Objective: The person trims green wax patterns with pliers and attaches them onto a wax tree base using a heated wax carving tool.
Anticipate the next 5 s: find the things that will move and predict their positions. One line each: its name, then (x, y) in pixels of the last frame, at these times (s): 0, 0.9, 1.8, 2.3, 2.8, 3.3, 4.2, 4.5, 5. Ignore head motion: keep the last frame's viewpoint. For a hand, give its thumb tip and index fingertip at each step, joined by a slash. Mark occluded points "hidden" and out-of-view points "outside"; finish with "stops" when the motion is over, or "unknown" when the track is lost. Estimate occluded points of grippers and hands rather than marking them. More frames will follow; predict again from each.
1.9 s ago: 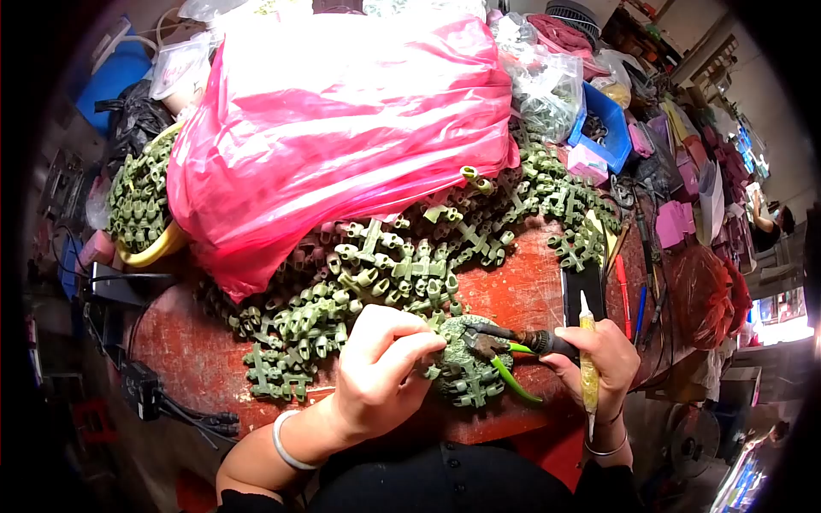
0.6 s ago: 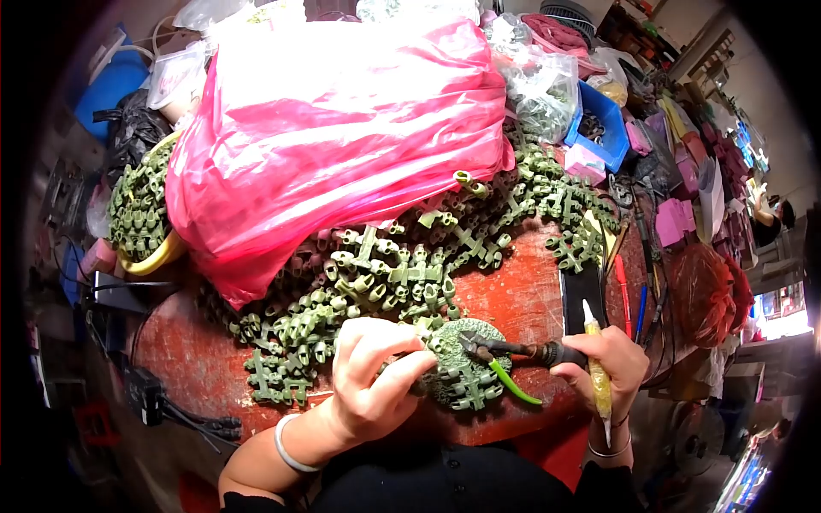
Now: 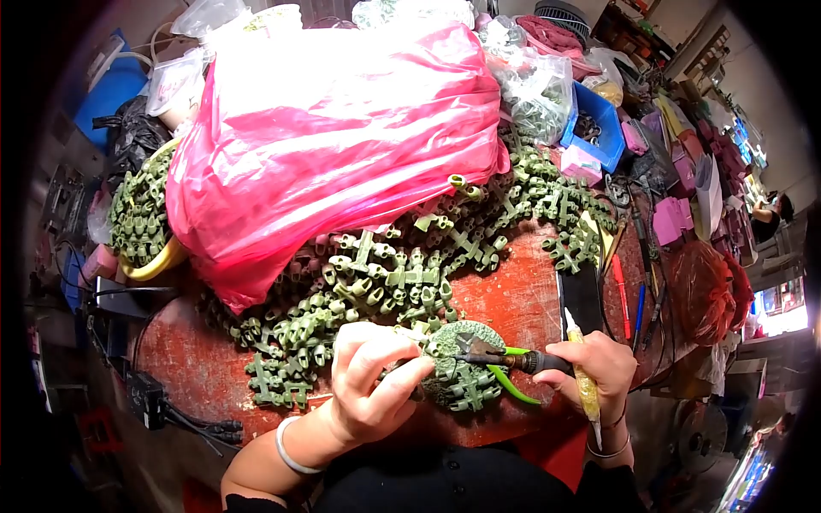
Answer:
black-handled soldering iron: (531, 362) (558, 348) (526, 359) (527, 363) (527, 356) (651, 221) (639, 229) stops
yellow-handled carving knife: (584, 378) (605, 368) (581, 376) (581, 378) (581, 376) (661, 249) (541, 372) (516, 365) (516, 374)
left hand: (407, 378)/(426, 359) (429, 360)/(422, 320) (425, 368)/(434, 323) (426, 362)/(428, 322) (420, 359)/(425, 335) (428, 359)/(424, 333) (433, 357)/(436, 333) (435, 358)/(437, 335) (421, 352)/(430, 328)
right hand: (534, 376)/(557, 350) (553, 365)/(579, 337) (528, 377)/(550, 346) (530, 380)/(554, 352) (531, 370)/(556, 348) (654, 231)/(663, 224) (504, 375)/(504, 338) (473, 376)/(472, 348) (471, 379)/(474, 354)

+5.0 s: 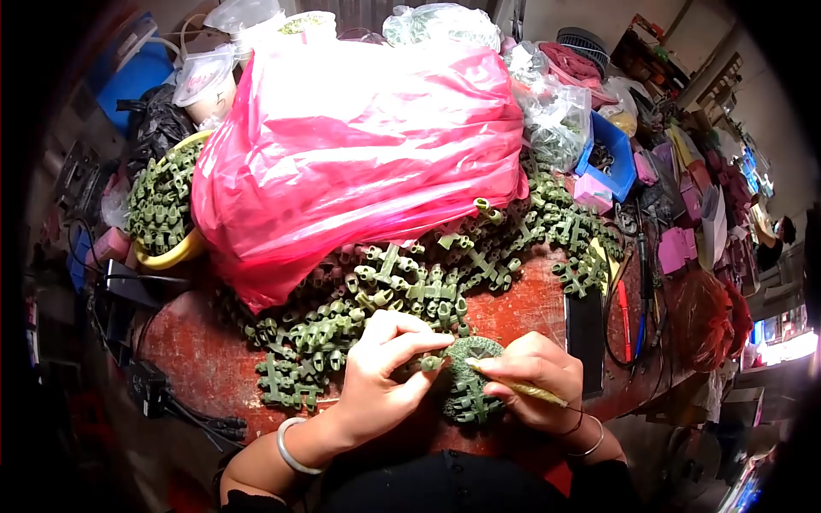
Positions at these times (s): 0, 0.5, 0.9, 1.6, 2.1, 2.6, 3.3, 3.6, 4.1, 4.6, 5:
yellow-handled carving knife: (526, 387) (526, 388) (527, 388) (547, 357) (537, 362) (541, 360) (529, 404) (526, 401) (543, 356) (535, 364) (534, 368)
green wax pattern: (430, 364) (430, 366) (435, 365) (447, 366) (448, 383) (449, 385) (447, 371) (443, 370) (443, 366) (447, 378) (446, 375)
left hand: (435, 363)/(447, 340) (432, 362)/(446, 341) (449, 372)/(455, 353) (448, 379)/(453, 346) (453, 402)/(456, 376) (455, 399)/(458, 379) (446, 373)/(457, 355) (442, 370)/(450, 353) (448, 381)/(453, 350) (450, 392)/(453, 366) (452, 390)/(451, 367)
right hand: (484, 390)/(488, 366) (484, 394)/(486, 364) (484, 392)/(490, 364) (510, 368)/(514, 346) (500, 373)/(499, 352) (507, 379)/(501, 362) (487, 394)/(486, 376) (485, 391)/(481, 371) (509, 371)/(506, 353) (498, 378)/(495, 358) (496, 385)/(492, 363)

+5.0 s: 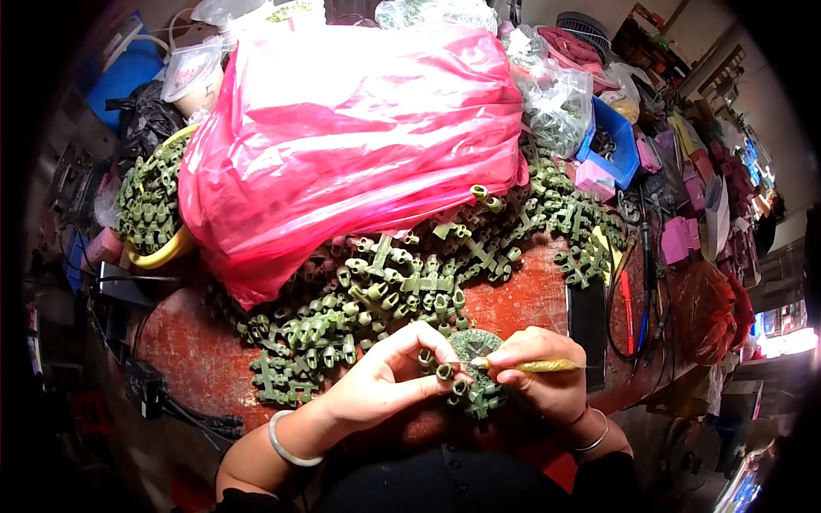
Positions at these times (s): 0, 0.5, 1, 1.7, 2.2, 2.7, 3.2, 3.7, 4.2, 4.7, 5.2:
yellow-handled carving knife: (535, 366) (533, 377) (532, 375) (541, 355) (526, 382) (503, 371) (502, 325) (484, 332) (501, 330) (537, 356) (528, 389)
green wax pattern: (443, 373) (443, 369) (443, 365) (438, 350) (431, 339) (396, 379) (405, 381) (413, 384) (420, 386) (421, 406) (431, 405)
green wax pattern: hidden hidden hidden hidden hidden (446, 322) (446, 322) (454, 338) (454, 335) (452, 349) (455, 346)
left hand: (449, 388)/(448, 364) (435, 379)/(454, 360) (434, 374)/(450, 357) (438, 360)/(439, 336) (428, 336)/(443, 310) (410, 332)/(403, 364) (427, 352)/(426, 312) (433, 355)/(443, 323) (438, 352)/(420, 308) (439, 356)/(443, 334) (436, 356)/(444, 339)
right hand: (495, 383)/(491, 361) (486, 391)/(488, 365) (487, 386)/(485, 364) (502, 357)/(498, 337) (481, 391)/(478, 369) (477, 394)/(475, 363) (478, 338)/(483, 302) (459, 356)/(461, 327) (479, 343)/(477, 324) (533, 360)/(511, 325) (507, 390)/(499, 362)

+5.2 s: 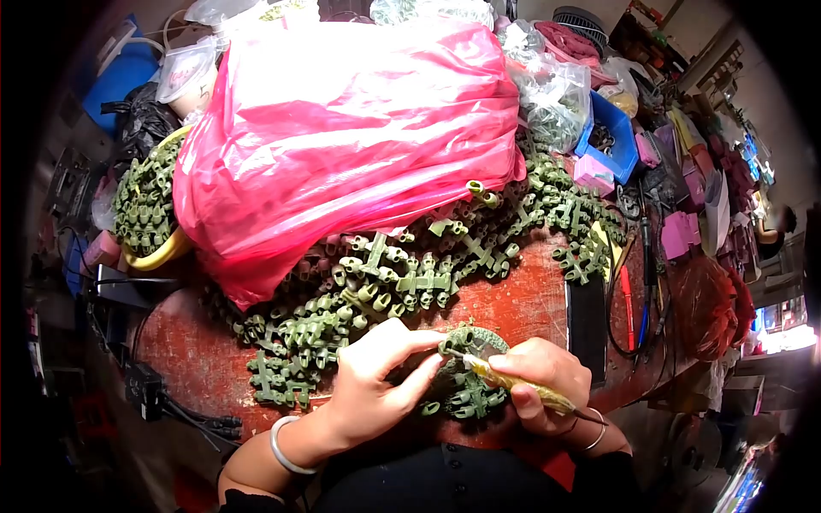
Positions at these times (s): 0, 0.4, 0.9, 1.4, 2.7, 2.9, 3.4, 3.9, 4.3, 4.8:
yellow-handled carving knife: (526, 389) (499, 414) (514, 383) (506, 395) (532, 356) (536, 349) (535, 390) (529, 376) (532, 384) (544, 410)
green wax pattern: (428, 404) (427, 404) (428, 408) (427, 407) (406, 432) (404, 432) (419, 436) (405, 436) (414, 437) (405, 435)
green wax pattern: (452, 345) (447, 341) (443, 342) (438, 340) (454, 363) (452, 366) (445, 375) (450, 371) (450, 371) (443, 376)
left hand: (432, 355)/(440, 337) (427, 354)/(438, 334) (430, 356)/(438, 333) (427, 352)/(433, 330) (449, 379)/(457, 357) (447, 382)/(456, 363) (438, 380)/(449, 362) (449, 384)/(465, 355) (444, 381)/(461, 352) (445, 386)/(458, 361)
right hand: (505, 389)/(496, 361) (490, 427)/(481, 402) (494, 389)/(495, 357) (473, 411)/(477, 375) (501, 374)/(490, 354) (508, 363)/(501, 343) (490, 408)/(490, 378) (495, 392)/(493, 367) (487, 395)/(490, 365) (486, 418)/(492, 388)

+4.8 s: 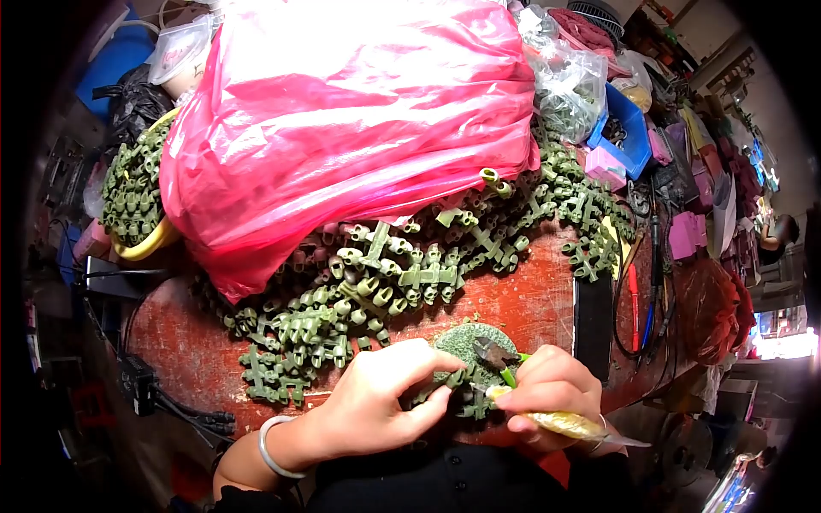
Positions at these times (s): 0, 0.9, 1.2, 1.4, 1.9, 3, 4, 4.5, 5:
yellow-handled carving knife: (554, 421) (558, 387) (565, 376) (566, 386) (565, 366) (562, 372) (551, 390) (551, 379) (538, 381)
green wax pattern: (406, 442) (388, 438) (399, 438) (393, 431) (385, 438) (399, 442) (426, 441) stops
left hand: (448, 390)/(464, 363) (449, 390)/(473, 352) (456, 388)/(474, 354) (447, 378)/(464, 344) (449, 394)/(471, 356) (452, 394)/(470, 358) (451, 388)/(476, 353) stops
right hand: (492, 426)/(500, 397) (515, 396)/(517, 366) (521, 386)/(527, 354) (529, 404)/(528, 370) (532, 382)/(528, 355) (542, 384)/(528, 356) (505, 396)/(509, 365) (517, 379)/(517, 348) (499, 382)/(494, 353)

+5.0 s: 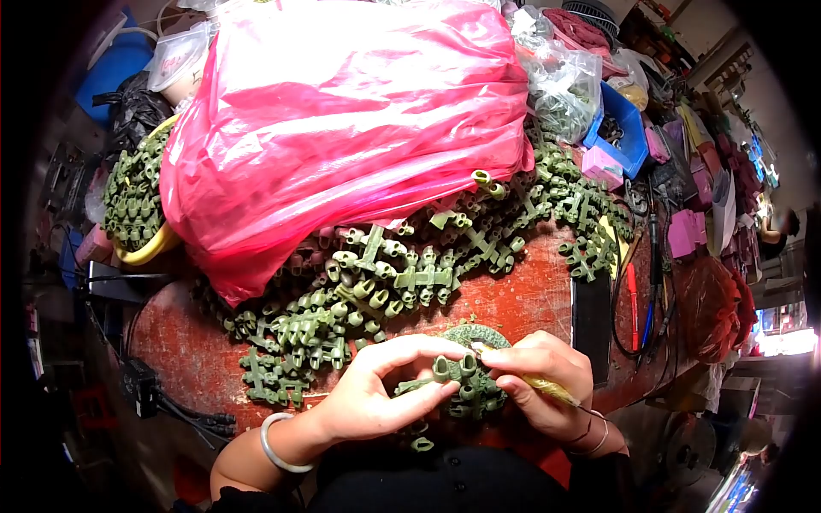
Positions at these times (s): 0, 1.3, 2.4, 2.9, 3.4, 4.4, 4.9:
green wax pattern: (418, 437) (415, 429) (405, 437) (403, 430) (401, 420) stops
green wax pattern: (452, 376) (445, 364) (454, 369) (451, 362) (443, 351) (444, 352) (425, 353)
left hand: (449, 390)/(465, 352) (446, 374)/(452, 350) (449, 380)/(461, 359) (445, 371)/(454, 357) (437, 358)/(446, 348) stops
right hand: (494, 382)/(488, 353) (482, 381)/(470, 357) (514, 425)/(489, 377) (504, 387)/(498, 353) (491, 393)/(484, 362) (493, 381)/(490, 347) (481, 393)/(480, 356)

